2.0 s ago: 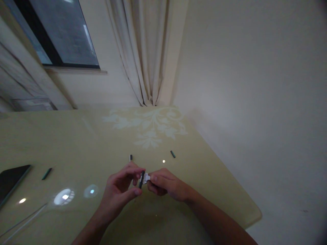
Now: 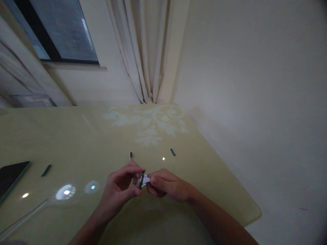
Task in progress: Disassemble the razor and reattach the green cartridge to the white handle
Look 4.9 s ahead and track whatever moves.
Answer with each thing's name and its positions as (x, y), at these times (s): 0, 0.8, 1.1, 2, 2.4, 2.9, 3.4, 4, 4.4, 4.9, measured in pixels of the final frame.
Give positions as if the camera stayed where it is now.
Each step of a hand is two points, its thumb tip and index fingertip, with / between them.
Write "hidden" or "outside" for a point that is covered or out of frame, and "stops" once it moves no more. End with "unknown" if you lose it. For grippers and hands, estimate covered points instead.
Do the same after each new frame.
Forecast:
white and black razor handle: (152, 180) (152, 181) (152, 181) (152, 183) (152, 183) (152, 184) (152, 182) (151, 180) (160, 166) (186, 148)
green razor cartridge: (142, 180) (141, 180) (142, 180) (143, 182) (143, 183) (143, 184) (143, 182) (141, 178) (151, 165) (177, 135)
white toothbrush with dark bristles: (130, 160) (130, 160) (130, 160) (130, 160) (130, 160) (130, 160) (130, 160) (130, 160) (130, 160) (132, 173)
left hand: (142, 192)/(144, 172) (143, 193)/(143, 172) (144, 192)/(143, 172) (142, 195)/(144, 174) (143, 196)/(146, 172) (146, 196)/(146, 174) (145, 192)/(146, 173) (144, 187)/(145, 169) (134, 173)/(136, 159) (134, 172)/(129, 183)
right hand: (151, 179)/(156, 195) (151, 179)/(154, 198) (151, 179)/(153, 198) (151, 182)/(154, 201) (151, 183)/(155, 199) (150, 184)/(156, 198) (149, 186)/(155, 194) (146, 187)/(146, 193) (156, 167)/(149, 173) (179, 141)/(178, 141)

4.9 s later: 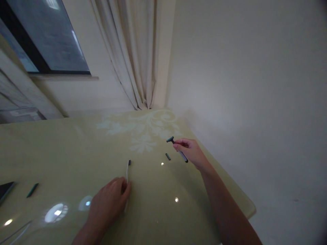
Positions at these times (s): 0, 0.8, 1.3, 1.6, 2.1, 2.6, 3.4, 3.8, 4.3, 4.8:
white toothbrush with dark bristles: (127, 182) (155, 170) (174, 149) (185, 141) (177, 148) (157, 171) (154, 176) (153, 170) (148, 168) (144, 176)
green razor cartridge: (168, 157) (168, 157) (166, 156) (166, 156) (156, 160) (143, 178) (143, 182) (136, 181) (132, 181) (131, 181)
left hand: (129, 182)/(124, 194) (158, 167)/(154, 177) (173, 150)/(171, 151) (165, 154)/(162, 149) (155, 164)/(155, 158) (141, 183)/(141, 173) (143, 186)/(141, 173) (137, 186)/(134, 175) (133, 185)/(130, 174) (133, 185)/(130, 173)
right hand: (173, 145)/(172, 145) (173, 151)/(176, 152) (170, 141)/(170, 148) (180, 134)/(176, 141) (166, 143)/(166, 150) (141, 175)/(145, 177) (141, 176)/(145, 181) (149, 170)/(147, 175) (151, 171)/(140, 162) (150, 174)/(138, 167)

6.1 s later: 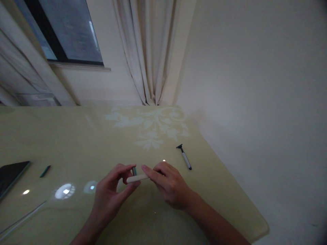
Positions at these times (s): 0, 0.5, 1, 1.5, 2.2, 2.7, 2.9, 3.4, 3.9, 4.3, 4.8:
white toothbrush with dark bristles: (149, 176) (154, 168) (150, 173) (158, 164) (155, 168) (153, 169) (153, 171) (157, 166) (153, 173) (151, 175) (156, 167)
right hand: (154, 176)/(143, 164) (155, 173)/(145, 162) (154, 175)/(143, 164) (157, 169)/(147, 159) (157, 172)/(147, 161) (157, 173)/(146, 162) (157, 173)/(146, 162) (158, 170)/(149, 159) (157, 173)/(147, 162) (157, 174)/(146, 163) (157, 170)/(147, 159)

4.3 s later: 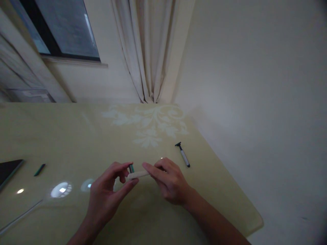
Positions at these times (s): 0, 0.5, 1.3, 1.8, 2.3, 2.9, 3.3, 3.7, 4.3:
white toothbrush with dark bristles: (149, 172) (154, 164) (152, 165) (154, 163) (155, 164) (154, 165) (155, 164) (151, 168) (153, 167)

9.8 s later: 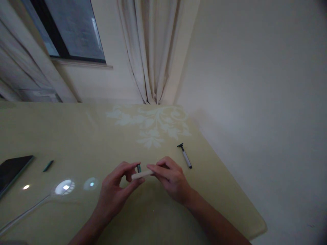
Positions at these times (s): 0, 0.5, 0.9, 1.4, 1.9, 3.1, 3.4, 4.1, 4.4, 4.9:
white toothbrush with dark bristles: (153, 171) (157, 167) (154, 171) (158, 165) (155, 170) (153, 173) (153, 173) (157, 168) (157, 167) (153, 172)

